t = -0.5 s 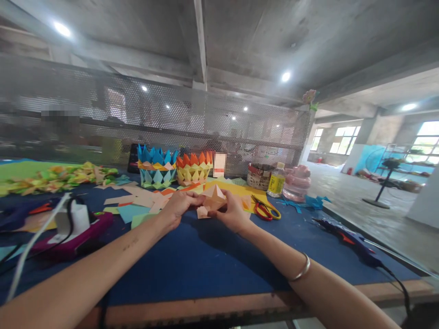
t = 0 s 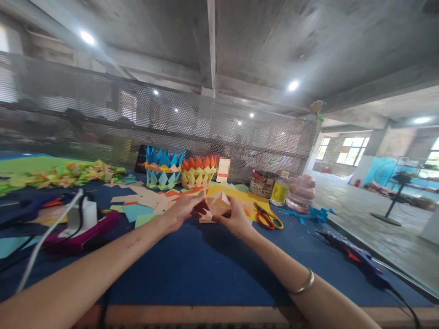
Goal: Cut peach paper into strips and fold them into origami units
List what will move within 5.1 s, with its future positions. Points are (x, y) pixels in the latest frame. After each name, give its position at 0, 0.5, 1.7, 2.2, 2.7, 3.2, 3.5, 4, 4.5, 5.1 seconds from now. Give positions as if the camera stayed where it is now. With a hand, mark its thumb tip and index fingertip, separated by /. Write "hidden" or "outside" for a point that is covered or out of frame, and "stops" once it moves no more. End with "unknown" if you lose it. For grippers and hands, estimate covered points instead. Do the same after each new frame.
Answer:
folded peach origami paper: (217, 207) (217, 208) (213, 210) (214, 213) (212, 214) (210, 216) stops
left hand: (206, 191)/(209, 205) (215, 210)/(212, 214) (216, 208)/(210, 209) (216, 211)/(213, 213) (215, 205)/(213, 214) (214, 204)/(214, 214) (213, 204)/(212, 213) (213, 204)/(214, 211) (214, 203)/(210, 214) (216, 207)/(214, 216)
right hand: (212, 217)/(221, 198) (211, 219)/(219, 199) (220, 205)/(220, 199) (221, 204)/(221, 194) (220, 209)/(215, 200) (221, 208)/(212, 202) (219, 208)/(211, 204) (218, 210)/(210, 207) (220, 207)/(214, 202) (218, 211)/(218, 213)

